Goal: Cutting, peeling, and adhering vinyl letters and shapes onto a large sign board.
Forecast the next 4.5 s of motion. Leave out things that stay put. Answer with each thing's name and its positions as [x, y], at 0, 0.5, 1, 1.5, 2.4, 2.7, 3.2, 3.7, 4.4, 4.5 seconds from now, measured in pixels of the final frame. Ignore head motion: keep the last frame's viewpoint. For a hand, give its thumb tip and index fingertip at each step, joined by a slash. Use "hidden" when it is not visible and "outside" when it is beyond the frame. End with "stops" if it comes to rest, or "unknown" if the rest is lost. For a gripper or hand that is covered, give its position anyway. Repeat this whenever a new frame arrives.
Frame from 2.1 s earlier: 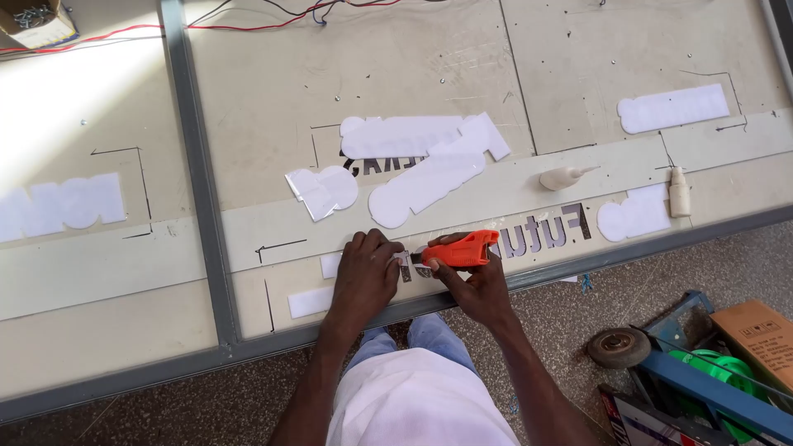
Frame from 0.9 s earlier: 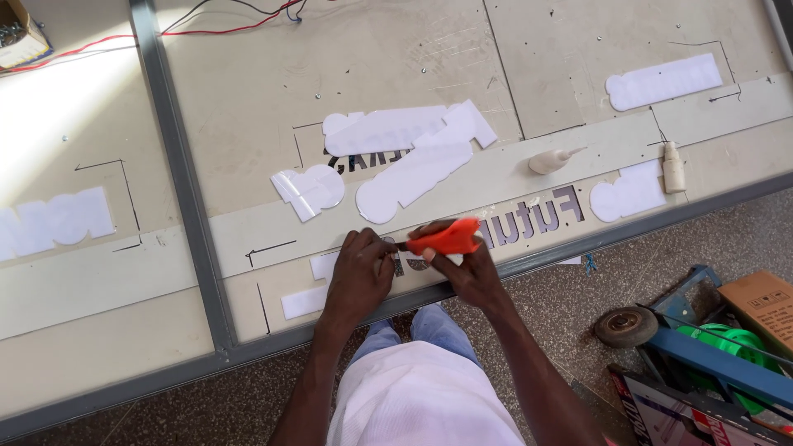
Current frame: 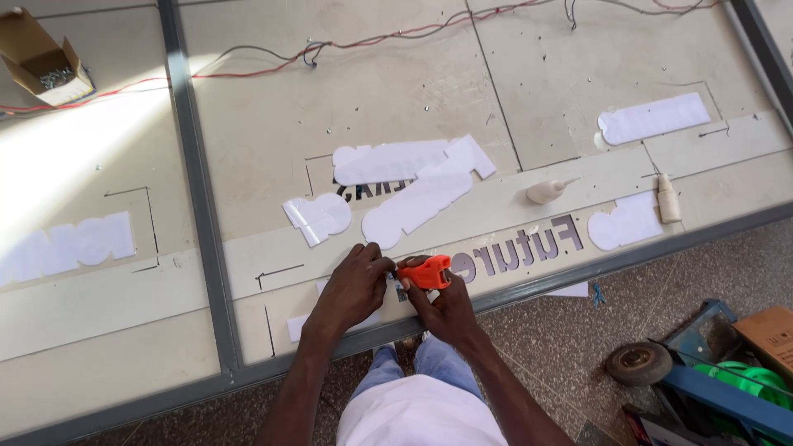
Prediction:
orange utility knife: [425, 273] [437, 271] [428, 272] [430, 264] [448, 275] [443, 274] [442, 275] [439, 273] [440, 266] [433, 270]
right hand: [405, 282]/[405, 265] [418, 276]/[419, 260] [411, 281]/[406, 266] [415, 281]/[422, 263] [425, 282]/[440, 267] [420, 280]/[434, 264] [421, 278]/[434, 265] [417, 278]/[430, 265] [416, 276]/[429, 260] [411, 278]/[422, 262]

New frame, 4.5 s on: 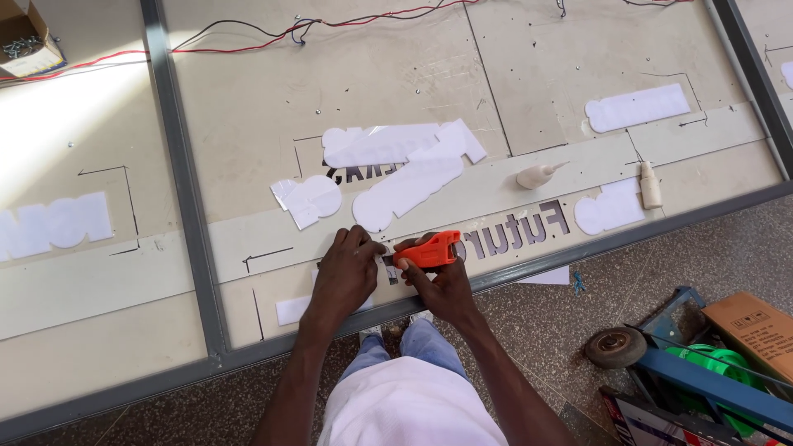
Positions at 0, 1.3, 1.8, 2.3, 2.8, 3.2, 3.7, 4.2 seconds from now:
orange utility knife: [426, 253] [419, 269] [418, 270] [418, 269] [422, 266] [417, 269] [412, 277] [437, 269]
left hand: [368, 259]/[381, 257] [368, 257]/[380, 258] [368, 258]/[382, 257] [367, 258]/[382, 256] [367, 263]/[382, 261] [368, 262]/[381, 260] [368, 259]/[382, 261] [352, 256]/[342, 253]
right hand: [404, 261]/[415, 245] [397, 268]/[403, 259] [392, 275]/[396, 264] [393, 273]/[396, 262] [398, 271]/[403, 260] [393, 273]/[398, 263] [391, 274]/[398, 265] [411, 261]/[423, 254]

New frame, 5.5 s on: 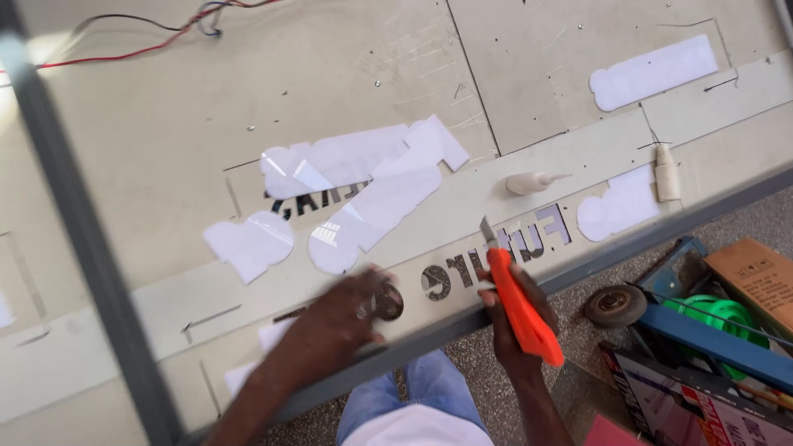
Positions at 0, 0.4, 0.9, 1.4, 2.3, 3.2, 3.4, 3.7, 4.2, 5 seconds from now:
orange utility knife: [519, 301] [606, 308] [637, 243] [585, 135] [575, 105] [575, 105] [575, 105] [575, 105] [575, 105] hidden
left hand: [378, 341]/[390, 288] [451, 300]/[467, 265] [524, 255]/[536, 233] [507, 222]/[500, 215] [592, 240]/[592, 203] [619, 101]/[610, 71] [610, 106]/[604, 73] [610, 102]/[607, 70] outside outside
right hand: [485, 296]/[511, 266] [577, 289]/[609, 268] [615, 236]/[650, 208] [616, 176]/[602, 104] [666, 195]/[660, 179] [705, 137]/[708, 124] [698, 140]/[695, 131] [727, 142]/[728, 136] outside outside

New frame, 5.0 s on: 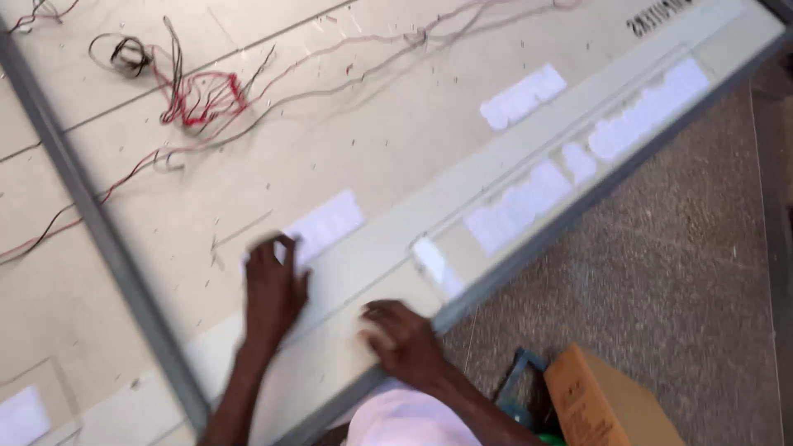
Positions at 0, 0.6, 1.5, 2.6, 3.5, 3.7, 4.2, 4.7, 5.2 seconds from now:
long white scalloped acrylic piece: [648, 109] [648, 109] [648, 109] [633, 145] [628, 71] [619, 69] stops
left hand: [305, 272]/[293, 238] [513, 220]/[513, 192] [536, 120]/[508, 96] [605, 159]/[577, 148] [626, 64]/[629, 44] [669, 71]/[667, 60] [697, 83]/[681, 83] [674, 84]/[673, 85] [667, 89]/[666, 94]
right hand: [365, 332]/[363, 316] [514, 211]/[504, 195] [547, 88]/[543, 67] [717, 64]/[713, 55] [715, 18]/[719, 5] [708, 72]/[703, 69] [688, 93]/[692, 97] [696, 90]/[697, 95] [714, 77]/[712, 80]

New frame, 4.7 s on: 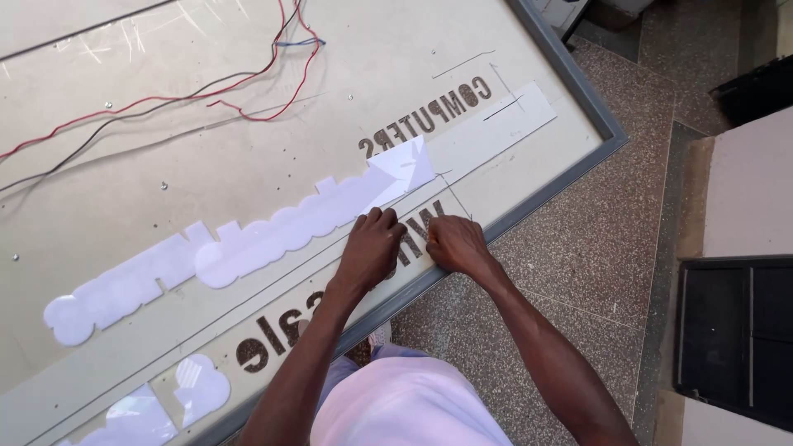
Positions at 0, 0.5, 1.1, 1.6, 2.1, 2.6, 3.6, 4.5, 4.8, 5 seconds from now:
left hand: [397, 238]/[400, 236] [394, 239]/[398, 243] [443, 250]/[444, 254] [422, 220]/[422, 221] [420, 220]/[421, 223] [427, 228]/[420, 217] [494, 267]/[490, 268] [333, 246]/[336, 240] [264, 277]/[267, 270] [256, 301]/[258, 295]
right hand: [435, 242]/[439, 247] [455, 230]/[455, 231] [450, 229]/[453, 234] [445, 235]/[451, 236] [452, 229]/[453, 232] [456, 230]/[458, 233] [536, 269]/[533, 265] [424, 214]/[426, 207] [426, 210]/[430, 208] [430, 209]/[433, 210]

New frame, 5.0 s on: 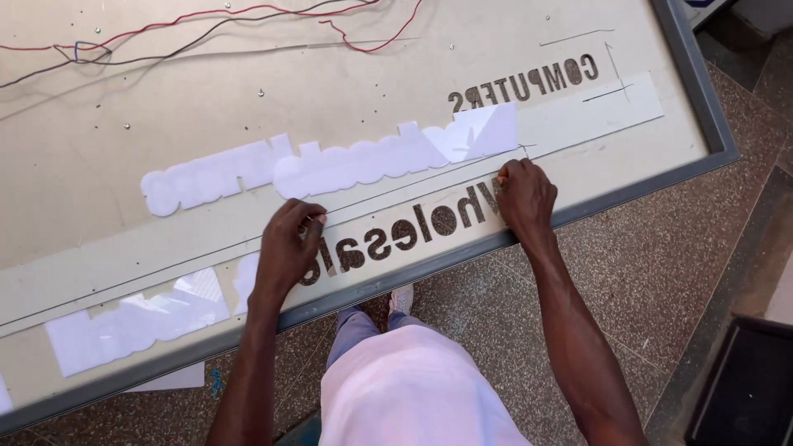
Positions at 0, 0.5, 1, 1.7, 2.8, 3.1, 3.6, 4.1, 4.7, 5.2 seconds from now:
left hand: [322, 219]/[325, 214] [277, 231]/[284, 228] [229, 277]/[237, 270] [193, 347]/[199, 334] outside outside outside outside outside outside
right hand: [501, 179]/[505, 180] [365, 255]/[365, 252] [347, 267]/[354, 271] [321, 270]/[323, 270] outside outside outside outside outside outside

